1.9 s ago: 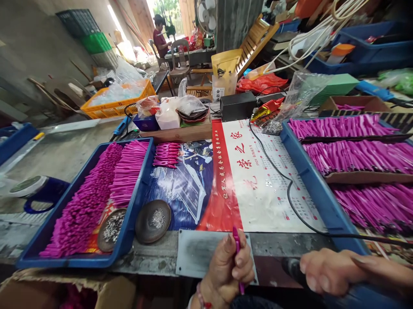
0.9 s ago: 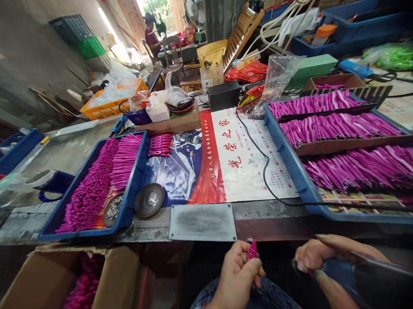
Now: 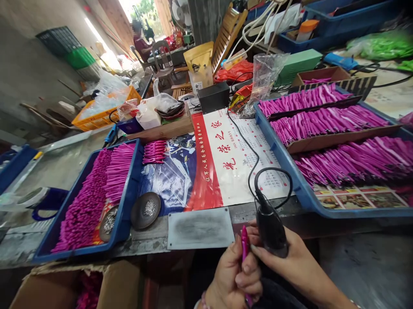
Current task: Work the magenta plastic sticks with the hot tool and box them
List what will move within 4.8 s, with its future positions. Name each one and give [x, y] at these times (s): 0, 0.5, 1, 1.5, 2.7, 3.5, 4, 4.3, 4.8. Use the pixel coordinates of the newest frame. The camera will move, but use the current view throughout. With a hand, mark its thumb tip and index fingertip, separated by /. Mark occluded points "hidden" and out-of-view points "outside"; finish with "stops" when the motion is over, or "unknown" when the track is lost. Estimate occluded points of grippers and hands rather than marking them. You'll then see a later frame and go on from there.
magenta plastic stick: [245, 256] [245, 255] [250, 263] [248, 264] [241, 258] [240, 250] [250, 260] [252, 272] [255, 266]
black and blue corded hand tool: [272, 230] [271, 233] [277, 240] [278, 243] [266, 237] [296, 231] [294, 230] [290, 235] [275, 233]
left hand: [240, 237]/[246, 267] [239, 239]/[253, 248] [246, 242]/[248, 281] [243, 242]/[259, 263] [236, 239]/[246, 258] [236, 238]/[247, 250] [257, 258]/[255, 261] [258, 257]/[254, 259] [254, 243]/[260, 256]
right hand: [251, 242]/[249, 225] [249, 245]/[247, 228] [253, 252]/[251, 235] [253, 253]/[252, 238] [245, 246]/[246, 239] [266, 236]/[265, 221] [271, 238]/[269, 233] [269, 244]/[268, 240] [259, 245]/[256, 232]

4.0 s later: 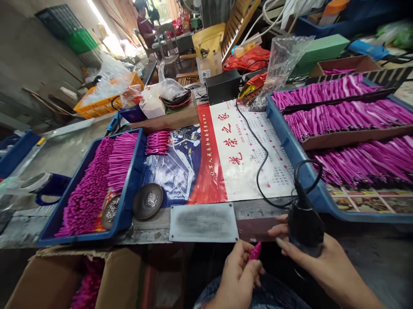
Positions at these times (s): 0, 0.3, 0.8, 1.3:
magenta plastic stick: [254, 256] [255, 268] [259, 263] [255, 253]
black and blue corded hand tool: [305, 230] [300, 235] [283, 232] [277, 236]
left hand: [262, 256]/[259, 257] [263, 254]/[258, 256] [260, 240]/[264, 252] [246, 232]/[261, 254]
right hand: [279, 236]/[276, 231] [277, 243]/[274, 238] [266, 243]/[262, 229] [262, 245]/[259, 233]

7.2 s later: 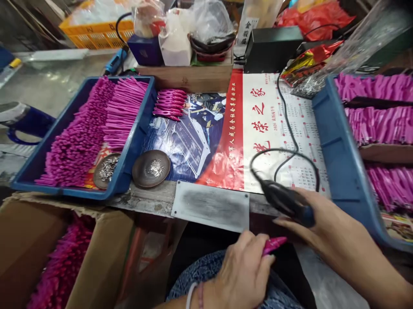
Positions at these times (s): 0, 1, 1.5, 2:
magenta plastic stick: [270, 246] [251, 238] [250, 237] [243, 242]
left hand: [268, 254]/[273, 244] [252, 239]/[243, 261] [249, 237]/[242, 259] [241, 243]/[231, 263]

